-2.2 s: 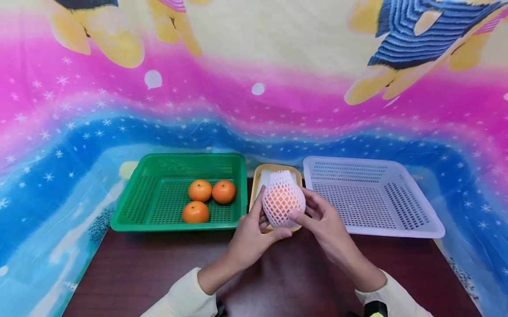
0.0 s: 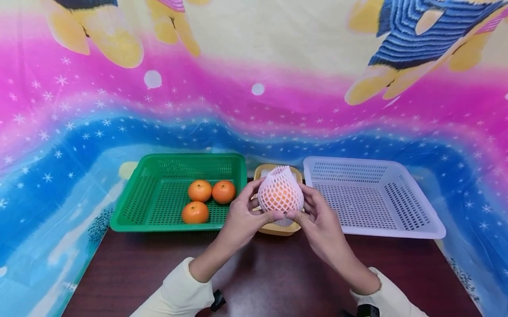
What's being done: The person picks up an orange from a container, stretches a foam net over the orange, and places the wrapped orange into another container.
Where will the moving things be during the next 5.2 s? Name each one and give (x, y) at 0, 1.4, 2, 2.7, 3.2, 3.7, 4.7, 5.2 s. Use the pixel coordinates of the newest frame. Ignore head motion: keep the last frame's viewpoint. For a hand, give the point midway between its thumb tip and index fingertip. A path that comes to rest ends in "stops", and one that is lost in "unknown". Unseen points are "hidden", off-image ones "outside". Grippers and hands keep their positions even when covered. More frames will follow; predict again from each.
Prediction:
orange wrapped in white foam net: (280, 195) (289, 199) (318, 181) (348, 180) (329, 182) (328, 183) (333, 183) (333, 183)
left hand: (278, 193) (284, 193) (296, 199) (336, 228) (335, 226) (334, 227) (163, 226) (132, 225)
right hand: (294, 198) (294, 198) (322, 182) (352, 180) (333, 183) (334, 184) (282, 176) (199, 201)

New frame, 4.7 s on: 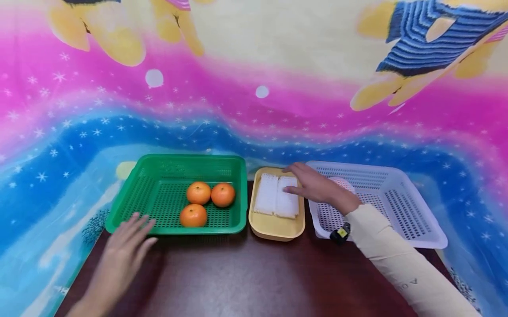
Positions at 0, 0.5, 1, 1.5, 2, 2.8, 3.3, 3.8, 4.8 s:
orange: (194, 217) (194, 217) (192, 216) (183, 212) (211, 199) (272, 218) (285, 244) (284, 261) (281, 268)
left hand: (161, 230) (128, 228) stops
right hand: (284, 180) (199, 204) (190, 218) (183, 219) (205, 204) (271, 218) (284, 245) (283, 263) (281, 270)

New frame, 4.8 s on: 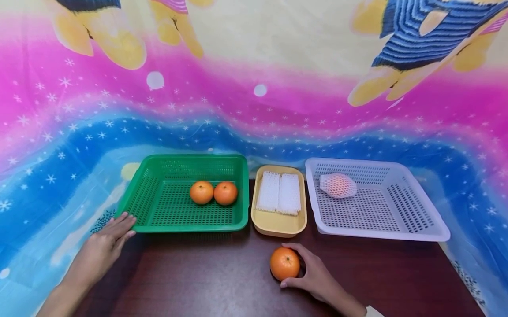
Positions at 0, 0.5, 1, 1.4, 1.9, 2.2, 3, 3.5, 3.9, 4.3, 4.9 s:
white foam net sleeve: (290, 193) (290, 193) (290, 193) (290, 193) (286, 198) (287, 197) (284, 195) (278, 184) (282, 192) (294, 207) (286, 229)
left hand: (136, 226) (137, 226) (202, 227) (277, 227) (273, 230) (273, 229) (269, 230) (269, 231) (273, 229) (278, 219) (277, 235)
right hand: (283, 265) (283, 266) (294, 233) (288, 194) (289, 193) (288, 193) (285, 192) (283, 179) (286, 184) (293, 202) (299, 233)

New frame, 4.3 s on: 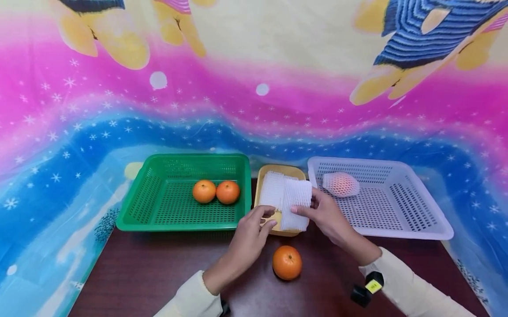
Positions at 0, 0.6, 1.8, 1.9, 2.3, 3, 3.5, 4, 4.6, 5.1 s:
white foam net sleeve: (296, 205) (287, 227) (291, 247) (290, 247) (289, 248) (288, 251) (291, 256) stops
left hand: (280, 218) (279, 233) (287, 251) (286, 251) (285, 252) (286, 254) (286, 258) stops
right hand: (295, 201) (301, 232) (301, 255) (302, 255) (299, 254) (295, 256) (297, 260) (296, 260) (295, 262) (293, 263)

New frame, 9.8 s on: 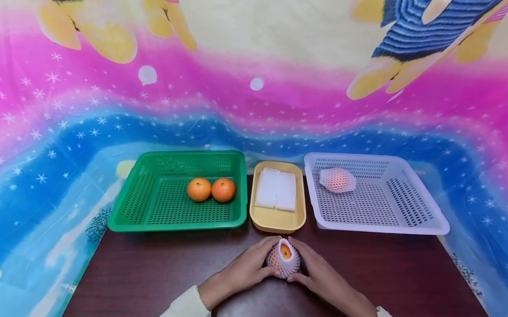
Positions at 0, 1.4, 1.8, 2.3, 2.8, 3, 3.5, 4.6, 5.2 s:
orange: (283, 260) (284, 260) (284, 259) (283, 249) (285, 235) (286, 232) (287, 228) (299, 226) (371, 161)
white foam net sleeve: (283, 259) (284, 260) (284, 259) (283, 249) (285, 236) (286, 233) (287, 229) (299, 225) (370, 160)
left hand: (284, 255) (286, 255) (285, 257) (284, 244) (284, 228) (286, 225) (288, 221) (297, 219) (335, 227)
right hand: (292, 258) (292, 259) (292, 260) (292, 251) (298, 232) (299, 228) (297, 226) (307, 223) (376, 164)

